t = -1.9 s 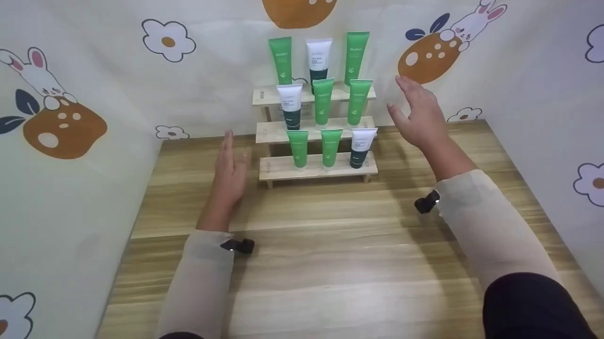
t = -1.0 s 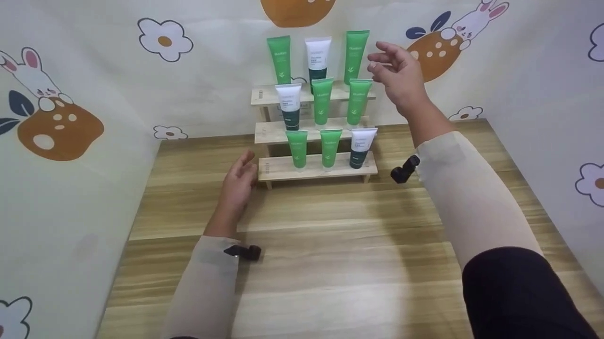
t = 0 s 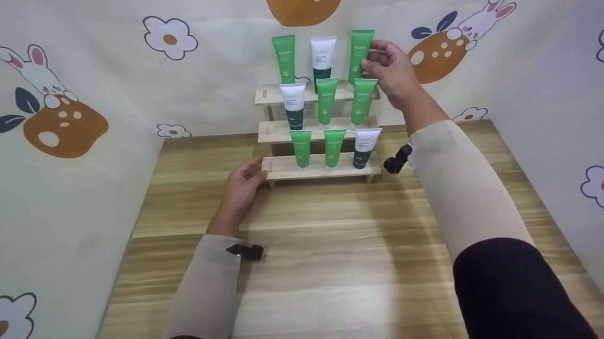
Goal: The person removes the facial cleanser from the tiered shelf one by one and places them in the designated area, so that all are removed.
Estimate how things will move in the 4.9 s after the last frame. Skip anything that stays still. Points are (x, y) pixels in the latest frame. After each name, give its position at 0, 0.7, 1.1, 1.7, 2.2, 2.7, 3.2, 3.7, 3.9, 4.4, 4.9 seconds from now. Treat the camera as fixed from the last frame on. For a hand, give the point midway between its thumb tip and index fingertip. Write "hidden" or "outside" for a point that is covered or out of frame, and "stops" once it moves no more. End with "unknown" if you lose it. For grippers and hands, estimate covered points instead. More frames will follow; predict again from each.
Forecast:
green cleanser tube: (360, 55) (384, 59) (401, 72) (408, 107) (402, 123) (400, 131) (399, 138) stops
right hand: (359, 56) (383, 58) (401, 69) (411, 98) (405, 114) (401, 124) (400, 130) (401, 131) (403, 130) (403, 112) (394, 90)

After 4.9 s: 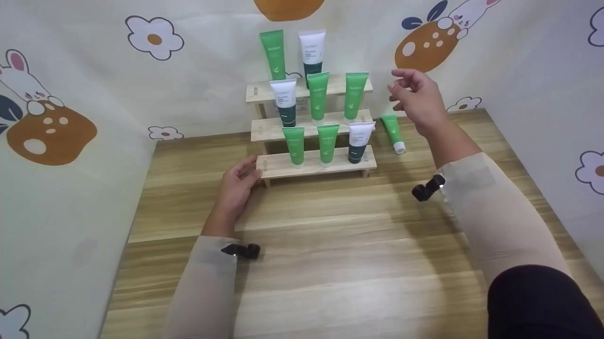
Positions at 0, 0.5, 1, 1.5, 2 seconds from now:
right hand: (386, 82) (369, 53) (337, 41) (322, 39) (317, 39)

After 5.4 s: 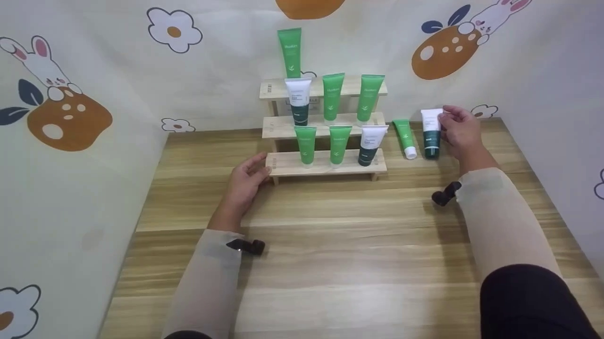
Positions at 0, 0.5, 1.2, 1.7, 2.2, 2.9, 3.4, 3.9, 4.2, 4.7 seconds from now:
right hand: (436, 112) (434, 118) (439, 117) (435, 102) (418, 90) (399, 54) (357, 30) (321, 21) (305, 30) (292, 38)

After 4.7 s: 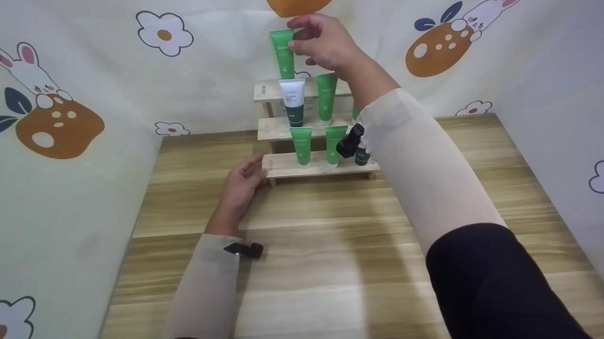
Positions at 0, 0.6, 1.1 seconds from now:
green cleanser tube: (284, 55) (302, 55) (338, 55)
right hand: (285, 39) (307, 40) (343, 37)

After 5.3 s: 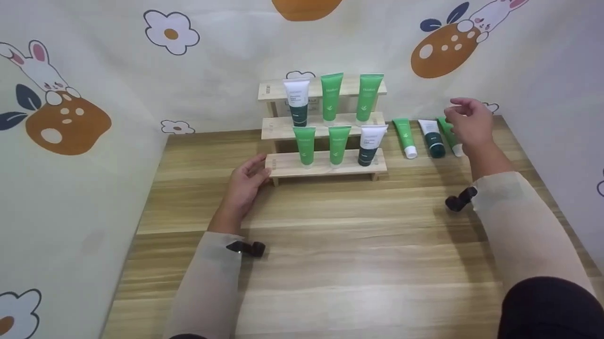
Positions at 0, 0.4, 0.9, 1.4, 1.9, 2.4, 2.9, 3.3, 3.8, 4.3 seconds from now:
green cleanser tube: (367, 97) (367, 97) (367, 97) (367, 97) (367, 97) (368, 98) (387, 98) (419, 101) (452, 112) (474, 115)
right hand: (444, 107) (423, 104) (404, 103) (387, 98) (379, 82) (374, 85) (396, 82) (428, 84) (463, 95) (485, 99)

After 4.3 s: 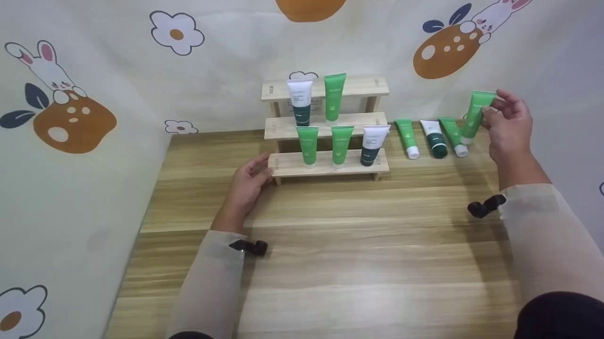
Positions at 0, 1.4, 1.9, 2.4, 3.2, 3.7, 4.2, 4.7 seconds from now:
green cleanser tube: (476, 116) (470, 127) (467, 133) stops
right hand: (487, 100) (476, 109) (475, 114) (471, 102) (412, 97) (382, 95) (356, 88) (338, 82)

